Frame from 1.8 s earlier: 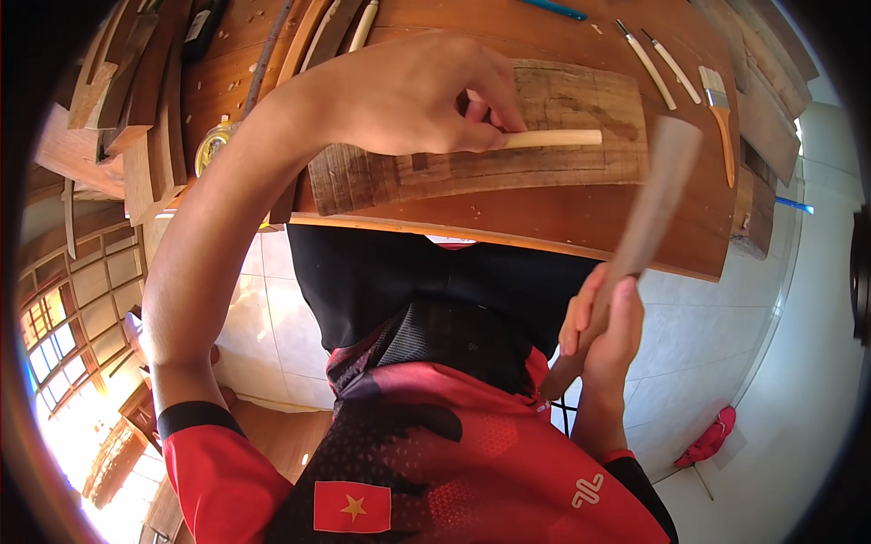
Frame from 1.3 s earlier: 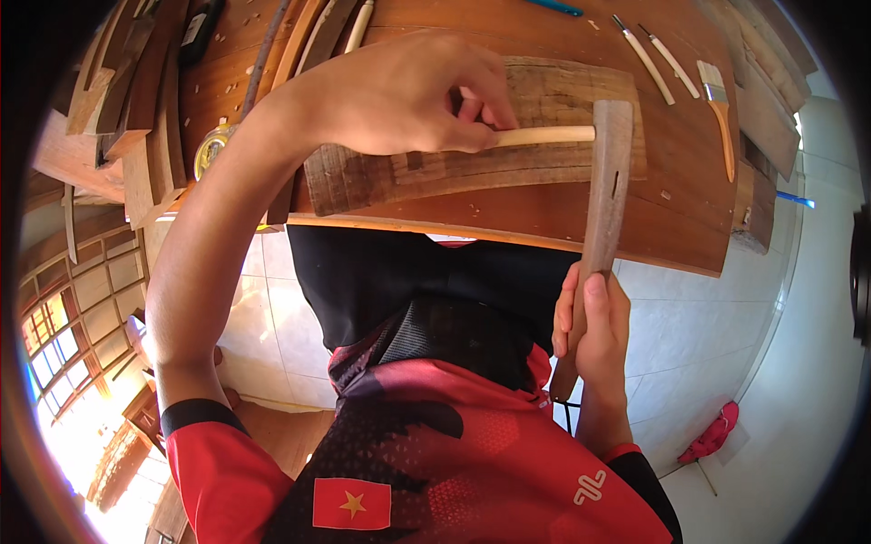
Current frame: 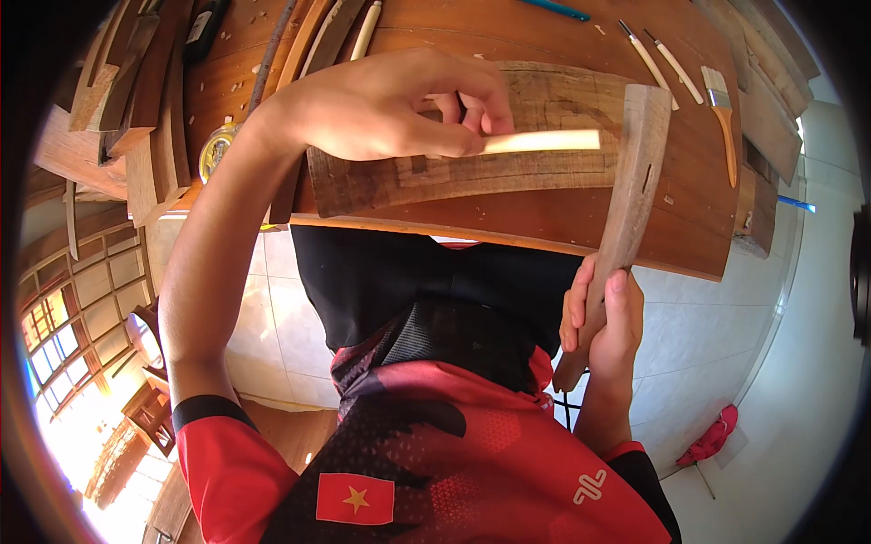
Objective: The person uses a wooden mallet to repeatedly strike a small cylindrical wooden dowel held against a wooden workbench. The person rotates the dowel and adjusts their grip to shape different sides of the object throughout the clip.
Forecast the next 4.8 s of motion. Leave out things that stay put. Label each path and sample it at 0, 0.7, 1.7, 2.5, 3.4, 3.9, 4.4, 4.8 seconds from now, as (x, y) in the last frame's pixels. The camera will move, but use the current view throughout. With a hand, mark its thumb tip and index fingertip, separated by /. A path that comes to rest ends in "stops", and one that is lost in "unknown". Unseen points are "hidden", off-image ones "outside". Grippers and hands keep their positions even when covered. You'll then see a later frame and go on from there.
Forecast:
small chisel with pale cylindrical wooden handle: (524, 141) (292, 76) (323, 86) (325, 87) (343, 107) (367, 127) (374, 132) (389, 141)
long wooden stick mallet: (622, 238) (516, 102) (425, 72) (467, 71) (485, 74) (566, 103) stops
wide carved wooden board: (476, 159) (476, 159) (476, 159) (476, 159) (476, 159) (470, 130) stops
left hand: (474, 147)/(489, 139) (317, 95)/(325, 73) (359, 101)/(357, 85) (356, 97)/(361, 84) (372, 130)/(368, 84) (378, 153)/(380, 88) (384, 153)/(397, 125) (398, 159)/(408, 141)
right hand: (621, 265)/(578, 276) (493, 210)/(544, 191) (441, 172)/(463, 144) (450, 175)/(470, 152) (465, 155)/(480, 120) (517, 169)/(542, 172) (522, 175)/(551, 175) (522, 194)/(555, 182)

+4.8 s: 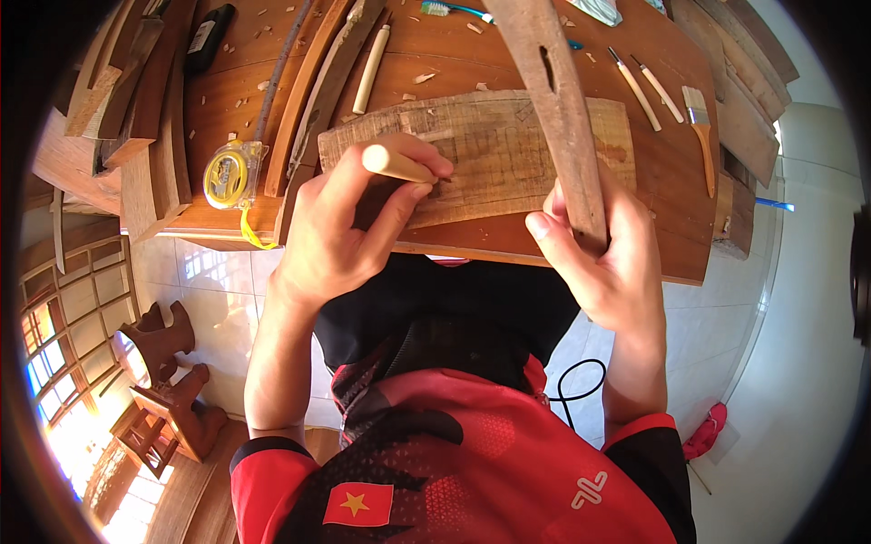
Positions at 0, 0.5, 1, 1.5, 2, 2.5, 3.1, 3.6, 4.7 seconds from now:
small chisel with pale cylindrical wooden handle: (404, 167) (428, 157) (389, 171) (384, 176) (380, 182) (491, 137) (426, 139) (476, 141) (313, 145)
long wooden stick mallet: (569, 136) (513, 160) (491, 143) (404, 208) (485, 132) (604, 125) (607, 143) (601, 151) (446, 111)
left hand: (412, 184)/(424, 168) (423, 185)/(431, 153) (404, 194)/(401, 175) (405, 209)/(413, 182) (393, 196)/(400, 172) (450, 163)/(465, 140) (426, 171)/(446, 158) (438, 175)/(441, 156) (346, 149)/(346, 125)
right hand: (528, 218)/(555, 206) (556, 285)/(581, 252) (514, 273)/(540, 249) (504, 312)/(532, 253) (558, 301)/(588, 209) (616, 255)/(638, 211) (624, 269)/(644, 228) (605, 277)/(631, 235) (463, 175)/(481, 133)

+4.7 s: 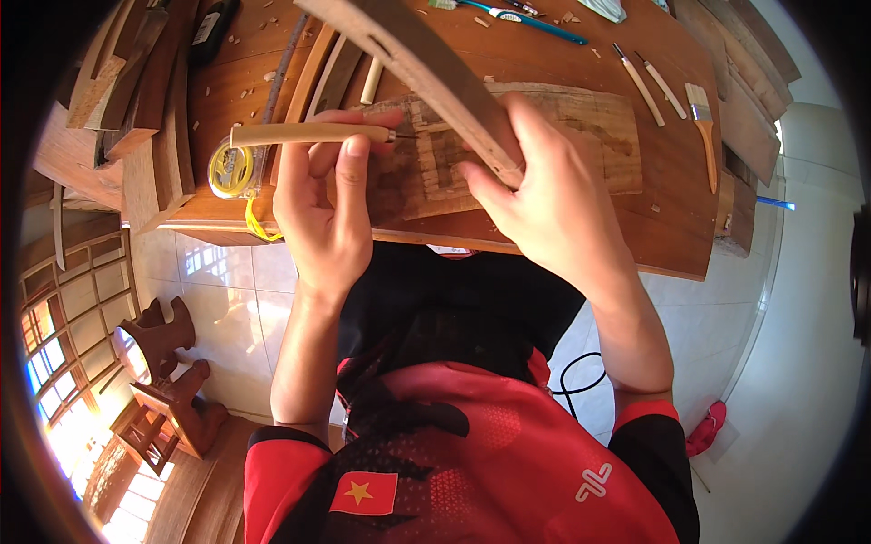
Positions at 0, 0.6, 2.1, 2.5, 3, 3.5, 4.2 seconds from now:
small chisel with pale cylindrical wooden handle: (323, 133) (341, 147) (563, 150) stops
long wooden stick mallet: (456, 102) (539, 79) (680, 163) (687, 173) (674, 245) (693, 241) (676, 245)
wide carved wooden board: (456, 166) (478, 148) (492, 172) stops
left hand: (356, 138)/(356, 114) (372, 154)/(373, 133) (518, 162)/(537, 142) (515, 162)/(536, 144) (518, 158)/(538, 139) (508, 158)/(531, 140) (513, 160)/(527, 143)
right hand: (472, 166)/(490, 124) (497, 108)/(520, 78) (627, 155)/(622, 139) (680, 202)/(632, 184) (652, 283)/(628, 264) (678, 266)/(645, 250) (662, 264)/(629, 255)

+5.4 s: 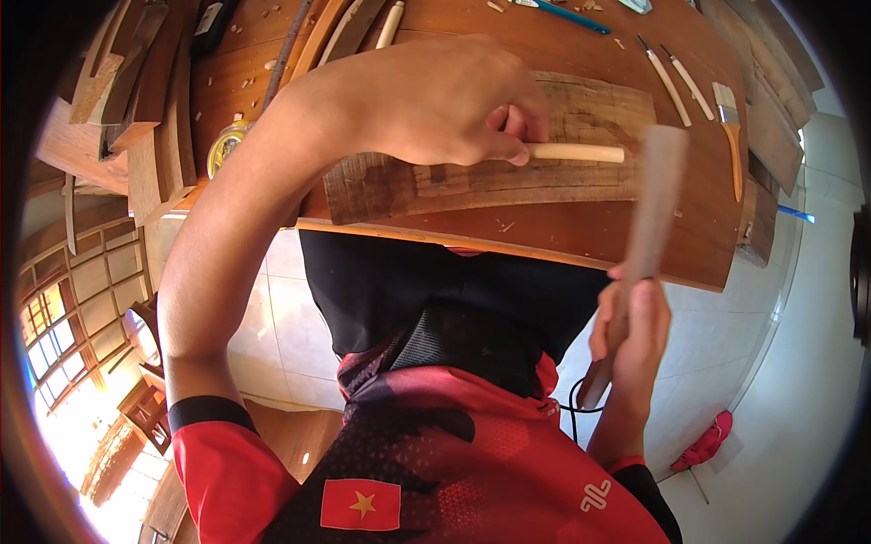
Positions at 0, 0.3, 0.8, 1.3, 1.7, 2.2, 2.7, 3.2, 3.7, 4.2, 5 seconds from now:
small chisel with pale cylindrical wooden handle: (558, 151) (556, 149) (556, 149) (554, 149) (547, 150) (543, 149) (543, 149) (499, 142) (327, 83) (328, 87) (336, 88)
long wooden stick mallet: (641, 262) (662, 268) (651, 263) (628, 256) (653, 257) (646, 247) (660, 241) (655, 233) (635, 196) (535, 117) (441, 80)
left hand: (518, 149)/(514, 134) (516, 149)/(515, 133) (512, 148)/(512, 133) (505, 148)/(505, 130) (502, 149)/(504, 130) (499, 150)/(504, 134) (499, 153)/(509, 140) (442, 164)/(466, 142) (340, 126)/(352, 93) (344, 102)/(351, 83) (353, 103)/(359, 87)
right hand: (643, 279)/(611, 274) (651, 279)/(619, 273) (634, 276)/(604, 271) (638, 279)/(609, 268) (635, 275)/(606, 272) (639, 267)/(607, 268) (666, 261)/(627, 257) (661, 256)/(621, 251) (588, 246)/(606, 226) (484, 180)/(510, 143) (438, 168)/(486, 119)

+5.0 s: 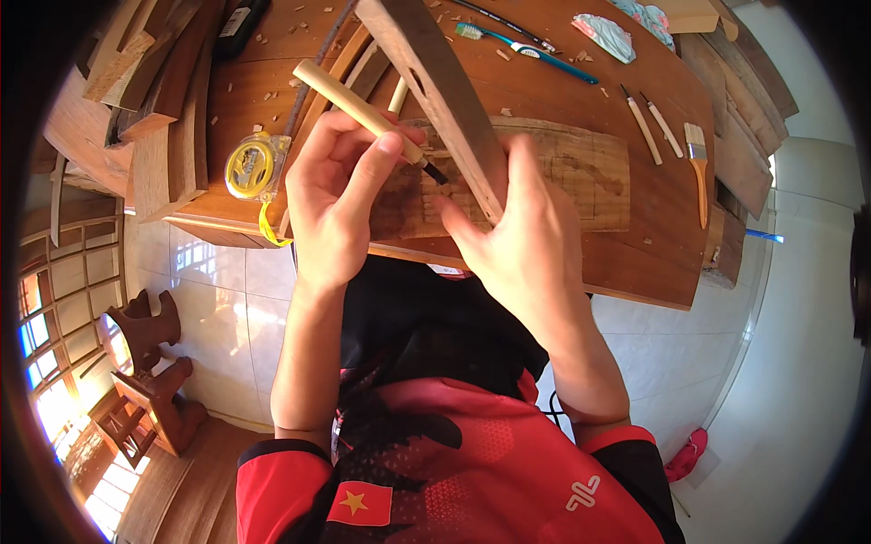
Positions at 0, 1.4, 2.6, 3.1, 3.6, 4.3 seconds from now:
small chisel with pale cylindrical wooden handle: (372, 120) (375, 124) (359, 141) (363, 135) (448, 134) (545, 181)
long wooden stick mallet: (456, 122) (547, 109) (439, 120) (427, 125) (568, 166) (622, 242)
left hand: (387, 136)/(390, 122) (406, 148)/(397, 131) (394, 158)/(382, 138) (395, 159)/(385, 141) (454, 174)/(451, 145) (511, 189)/(518, 172)
right hand: (447, 199)/(491, 159) (496, 170)/(529, 149) (460, 196)/(484, 160) (454, 208)/(482, 168) (550, 197)/(539, 193) (634, 263)/(594, 260)

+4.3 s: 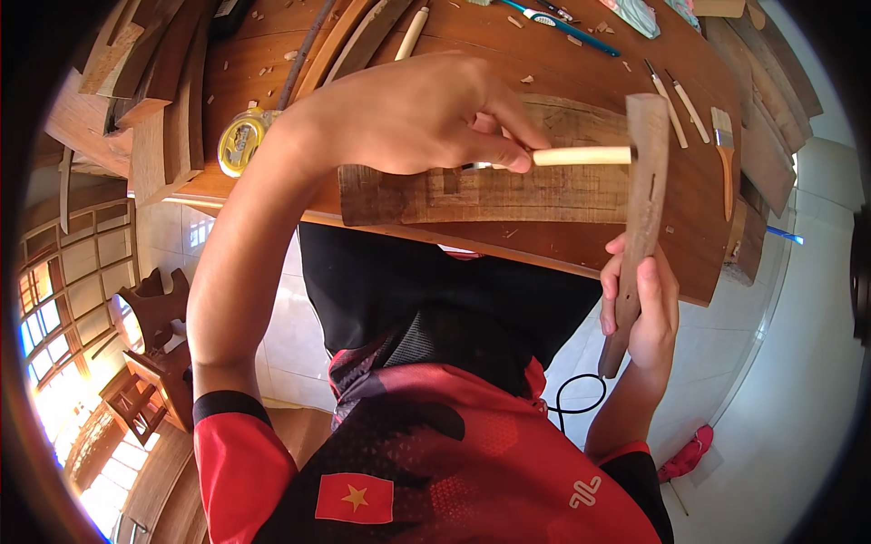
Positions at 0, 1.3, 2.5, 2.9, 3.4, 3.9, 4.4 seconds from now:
small chisel with pale cylindrical wooden handle: (558, 156) (550, 165) (405, 127) (437, 136) (453, 146) (509, 115) (494, 127)
long wooden stick mallet: (642, 228) (626, 252) (618, 217) (613, 221) (650, 202) (656, 173) (622, 145)
left hand: (520, 164)/(529, 146) (500, 158)/(514, 162) (425, 159)/(436, 137) (429, 163)/(454, 146) (432, 172)/(462, 158) (463, 150)/(509, 126) (447, 160)/(491, 140)
right hand: (655, 253)/(611, 246) (640, 271)/(595, 270) (584, 265)/(584, 248) (582, 269)/(582, 251) (609, 278)/(618, 250) (685, 249)/(630, 218) (637, 245)/(615, 225)

